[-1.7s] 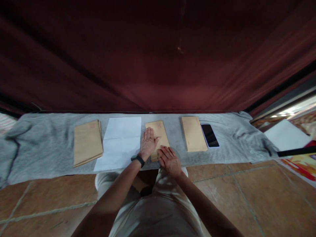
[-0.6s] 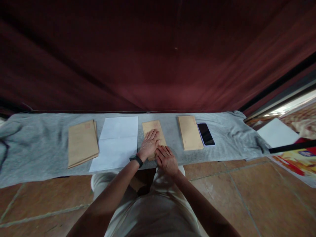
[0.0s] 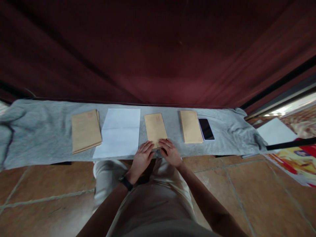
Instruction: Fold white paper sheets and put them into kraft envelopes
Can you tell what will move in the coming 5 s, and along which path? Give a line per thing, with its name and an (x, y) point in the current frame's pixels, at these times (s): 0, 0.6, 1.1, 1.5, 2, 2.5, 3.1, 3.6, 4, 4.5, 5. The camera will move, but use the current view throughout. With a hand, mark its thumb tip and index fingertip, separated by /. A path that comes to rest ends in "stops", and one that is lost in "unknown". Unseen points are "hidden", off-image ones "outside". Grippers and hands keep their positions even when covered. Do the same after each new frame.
left hand: (153, 153)/(155, 146) (152, 148)/(155, 145) (155, 154)/(159, 147) (161, 161)/(163, 150) (155, 159)/(158, 148) (158, 157)/(158, 147) (156, 157)/(154, 146) (153, 153)/(153, 144) (149, 152)/(153, 143) (155, 158)/(158, 148) (154, 157)/(154, 146)
right hand: (161, 150)/(157, 144) (164, 145)/(161, 145) (164, 144)/(161, 143) (164, 147)/(160, 143) (157, 156)/(155, 145) (162, 153)/(161, 144) (165, 151)/(163, 144) (169, 144)/(167, 143) (168, 145)/(166, 145) (155, 153)/(152, 146) (159, 156)/(159, 147)

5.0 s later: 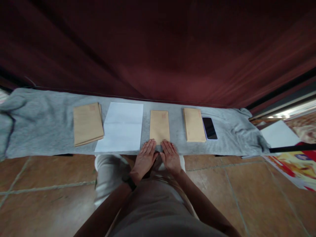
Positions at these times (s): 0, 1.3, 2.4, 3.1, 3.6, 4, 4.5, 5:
kraft envelope: (159, 127) (160, 127) (160, 126) (163, 118) (160, 120) (160, 125) (158, 127) (158, 127)
left hand: (156, 153)/(157, 143) (157, 150)/(159, 140) (153, 142)/(152, 137) (159, 138)/(159, 139) (166, 141)/(164, 140) (163, 140)/(159, 142) (158, 142)/(154, 144) (167, 137)/(170, 129)
right hand: (161, 153)/(161, 143) (157, 154)/(156, 144) (157, 153)/(156, 143) (170, 137)/(166, 133) unknown

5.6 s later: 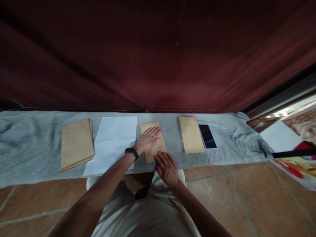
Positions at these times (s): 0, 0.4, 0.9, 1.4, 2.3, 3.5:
left hand: (158, 139)/(161, 131) (155, 132)/(157, 124) (158, 141)/(161, 133) (158, 153)/(163, 144) (158, 173)/(157, 156) (154, 171)/(154, 159)

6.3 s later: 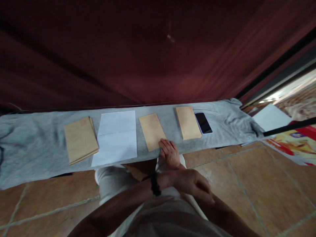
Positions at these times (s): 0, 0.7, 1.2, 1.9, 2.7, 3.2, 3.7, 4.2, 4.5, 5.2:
left hand: (207, 196)/(206, 195) (154, 150)/(158, 145) (156, 143)/(158, 139) (158, 143)/(157, 143) (162, 144)/(159, 134) (160, 129)/(161, 123) (159, 131)/(160, 123) (159, 146)/(161, 136) (160, 153)/(158, 140) (156, 157)/(157, 143)
right hand: (163, 150)/(159, 143) (167, 142)/(166, 136) (163, 134)/(161, 132) (162, 149)/(156, 140) (159, 155)/(157, 147) (158, 154)/(155, 145) (158, 154)/(155, 145) (158, 155)/(156, 146) (159, 155)/(156, 146) (157, 158)/(155, 147)

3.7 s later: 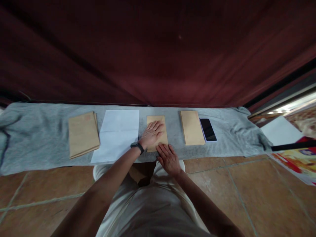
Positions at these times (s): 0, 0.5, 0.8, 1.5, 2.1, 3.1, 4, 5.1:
left hand: (162, 133)/(163, 126) (160, 149)/(163, 139) (160, 156)/(159, 142) (156, 160)/(158, 145) (156, 163)/(158, 150) (157, 164)/(159, 151) (155, 163)/(154, 151) unknown
right hand: (159, 157)/(156, 148) (158, 158)/(156, 149) (159, 158)/(157, 149) (157, 161)/(156, 150) (164, 158)/(163, 148) (159, 159)/(160, 149) (159, 161)/(158, 151) (161, 157)/(160, 148)

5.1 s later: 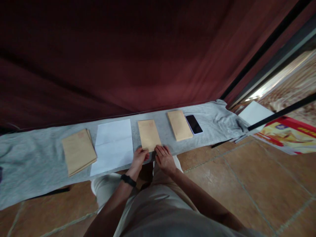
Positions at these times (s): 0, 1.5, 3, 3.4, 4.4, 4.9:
kraft envelope: (149, 135) (151, 136) (153, 136) (153, 136) (159, 129) (178, 119)

